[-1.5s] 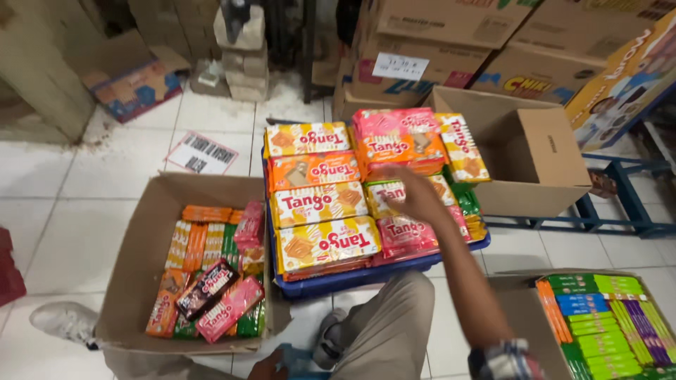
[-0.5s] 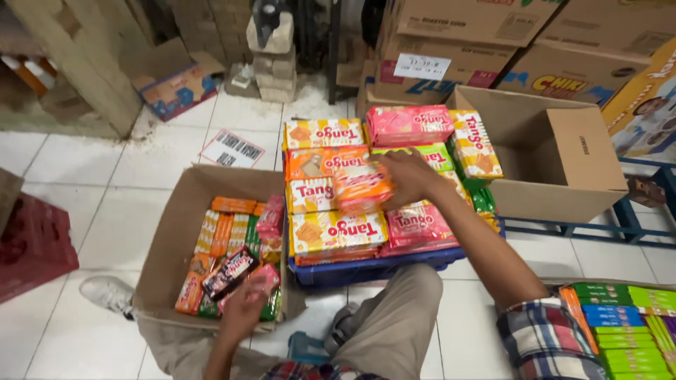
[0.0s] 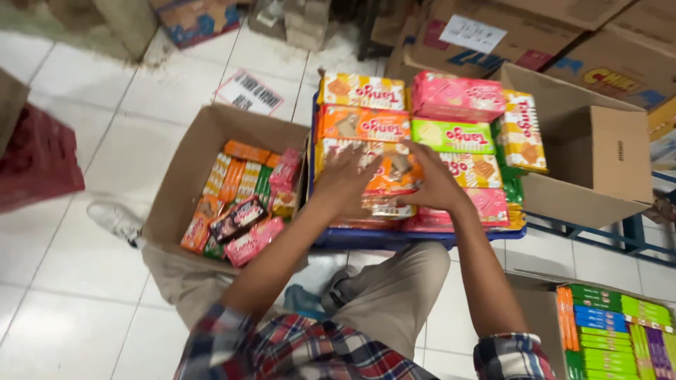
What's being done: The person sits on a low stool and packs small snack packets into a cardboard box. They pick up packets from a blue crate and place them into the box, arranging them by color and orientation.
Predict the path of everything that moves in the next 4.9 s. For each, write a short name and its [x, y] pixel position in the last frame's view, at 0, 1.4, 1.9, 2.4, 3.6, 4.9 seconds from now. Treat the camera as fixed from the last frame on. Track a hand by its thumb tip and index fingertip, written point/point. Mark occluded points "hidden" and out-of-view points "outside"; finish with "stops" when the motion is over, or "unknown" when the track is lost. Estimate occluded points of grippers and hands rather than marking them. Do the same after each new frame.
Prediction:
orange Tango wafer bunch: [380, 169] [251, 159] [257, 173] [253, 181] stops
pink Tango wafer bunch: [456, 97] [456, 97] [456, 97] [456, 97] [428, 103] [255, 225]
left hand: [370, 218]/[381, 162] [266, 175]/[243, 160] [271, 189]/[260, 188] [272, 243]/[272, 237] [262, 245]/[261, 234] [270, 237]/[237, 228]

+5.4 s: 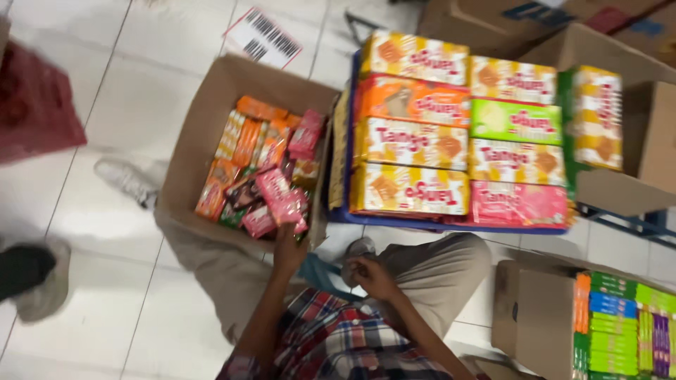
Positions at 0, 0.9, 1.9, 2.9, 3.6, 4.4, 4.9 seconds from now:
yellow Tango wafer bunch: [598, 116] [574, 103] [332, 264] [296, 206] [290, 214] stops
pink Tango wafer bunch: [519, 204] [519, 204] [519, 204] [519, 204] [519, 204] [501, 204] [519, 226]
left hand: [311, 237]/[301, 218] [340, 255]/[342, 237] [333, 292]/[332, 261] [308, 232]/[288, 212] [340, 256]/[342, 240] [353, 261]/[354, 246] [337, 265]/[339, 247]
right hand: [354, 277]/[346, 262] [564, 127]/[601, 104] [351, 290]/[326, 256] [372, 289]/[379, 267] [463, 246]/[470, 240] [497, 224]/[506, 185] [519, 265]/[515, 205]

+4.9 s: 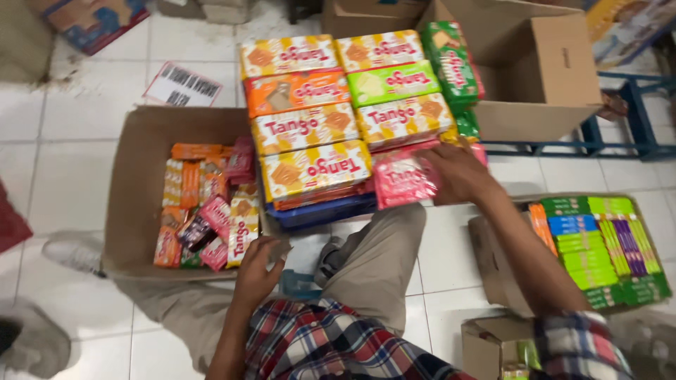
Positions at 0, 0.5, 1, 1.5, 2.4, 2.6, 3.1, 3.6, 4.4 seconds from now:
pink Tango wafer bunch: [425, 174] [321, 251] [211, 241] [169, 226] [189, 239] stops
yellow Tango wafer bunch: [316, 169] [316, 169] [316, 169] [316, 169] [316, 169] [316, 169] [307, 169] [299, 193] [170, 236]
left hand: [282, 263]/[279, 245] [294, 300]/[270, 250] [222, 281]/[188, 253] [188, 234]/[151, 240] [260, 289]/[252, 277] [268, 281]/[262, 266] [281, 283]/[279, 266] [252, 273]/[243, 256] [188, 264]/[150, 235]
right hand: [436, 209]/[415, 157] [342, 279]/[293, 226] [258, 280]/[236, 251] [299, 294]/[295, 283] [285, 290]/[279, 281] [294, 256]/[289, 243] [326, 199]/[315, 149] [329, 217]/[297, 165] [270, 297]/[257, 268]

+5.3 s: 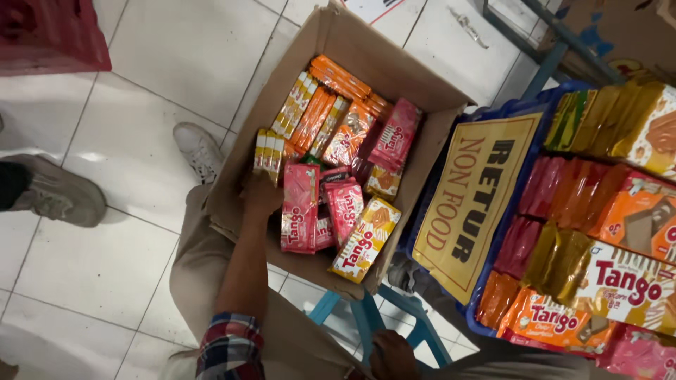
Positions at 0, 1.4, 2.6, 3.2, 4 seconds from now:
orange Tango wafer bunch: [350, 134] [350, 134] [350, 134] [341, 117] [295, 94]
yellow Tango wafer bunch: [365, 240] [357, 209] [354, 188] [326, 120] [326, 120]
yellow Tango wafer bunch: [268, 158] [265, 168] [264, 161] [265, 132] [259, 150]
left hand: [279, 193]/[268, 181] [272, 165]/[265, 149] [286, 165]/[281, 148] [288, 146]/[281, 127] [260, 137]/[257, 119]
right hand: [375, 355]/[374, 346] [348, 228]/[371, 197] [357, 166]/[369, 155] [325, 121]/[365, 111] [283, 173]/[302, 143]

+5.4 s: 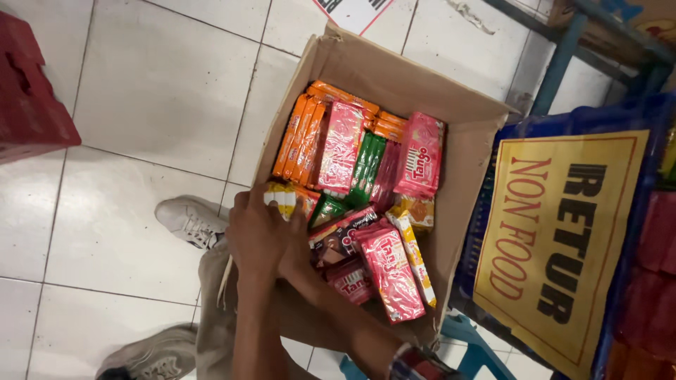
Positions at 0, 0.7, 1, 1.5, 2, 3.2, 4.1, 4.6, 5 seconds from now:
pink Tango wafer bunch: [392, 272] [392, 272] [392, 272] [382, 264] [376, 225] [344, 209] [410, 130] [426, 124] [426, 124]
yellow Tango wafer bunch: [414, 256] [414, 256] [416, 255] [418, 254] [414, 186] [369, 168] stops
yellow Tango wafer bunch: [280, 208] [353, 125] [342, 136] stops
dark brown Tango wafer pack: [342, 236] [342, 236] [342, 236] [342, 236] [342, 236] [342, 236] [342, 236] [342, 241] [392, 177]
left hand: [275, 211]/[269, 188] [277, 218]/[272, 194] [276, 217]/[269, 193] [283, 220]/[278, 201] [298, 213]/[287, 194] [308, 216]/[295, 197] [310, 210]/[289, 193] [311, 213]/[292, 195] [303, 211]/[282, 192]
right hand: [268, 230]/[280, 200] [332, 140]/[354, 106] [349, 187]/[375, 151] [366, 282]/[397, 234] [381, 217]/[399, 191] [363, 230]/[329, 190] [404, 153]/[407, 121] [337, 261]/[323, 231] [382, 219]/[403, 163]

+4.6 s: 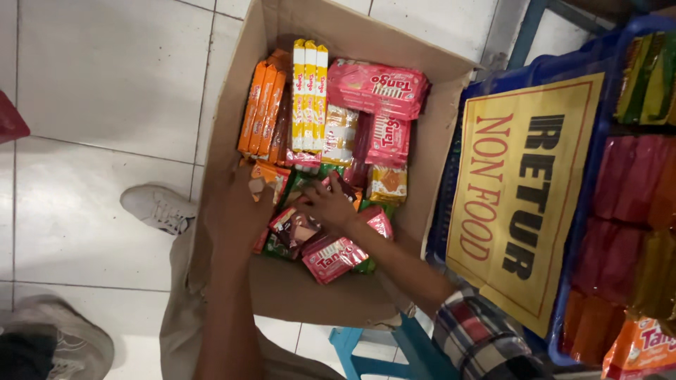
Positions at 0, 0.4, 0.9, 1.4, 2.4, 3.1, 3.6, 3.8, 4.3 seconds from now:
dark brown Tango wafer pack: [312, 216] [350, 145] [317, 71] [324, 76] stops
pink Tango wafer pack: [346, 246] [346, 246] [346, 246] [352, 251] [411, 161] [399, 159] stops
green Tango wafer pack: [288, 214] [288, 214] [288, 214] [288, 214] [300, 214] [322, 226] [320, 228] [319, 237] [319, 237]
orange Tango wafer pack: [267, 195] [267, 195] [267, 195] [267, 195] [267, 195] [267, 195] [267, 195] [259, 209] [290, 221]
left hand: [274, 190]/[253, 174] [264, 189]/[241, 170] [268, 189]/[249, 162] [279, 199]/[255, 179] [312, 239]/[295, 212] [329, 244]/[308, 202] [333, 240]/[306, 216] [276, 212]/[267, 205] [297, 239]/[278, 204]
right hand: [313, 237]/[295, 208] [348, 190]/[364, 130] [325, 112]/[327, 74] [331, 256]/[318, 254] [374, 214]/[401, 183] [357, 306]/[360, 269] stops

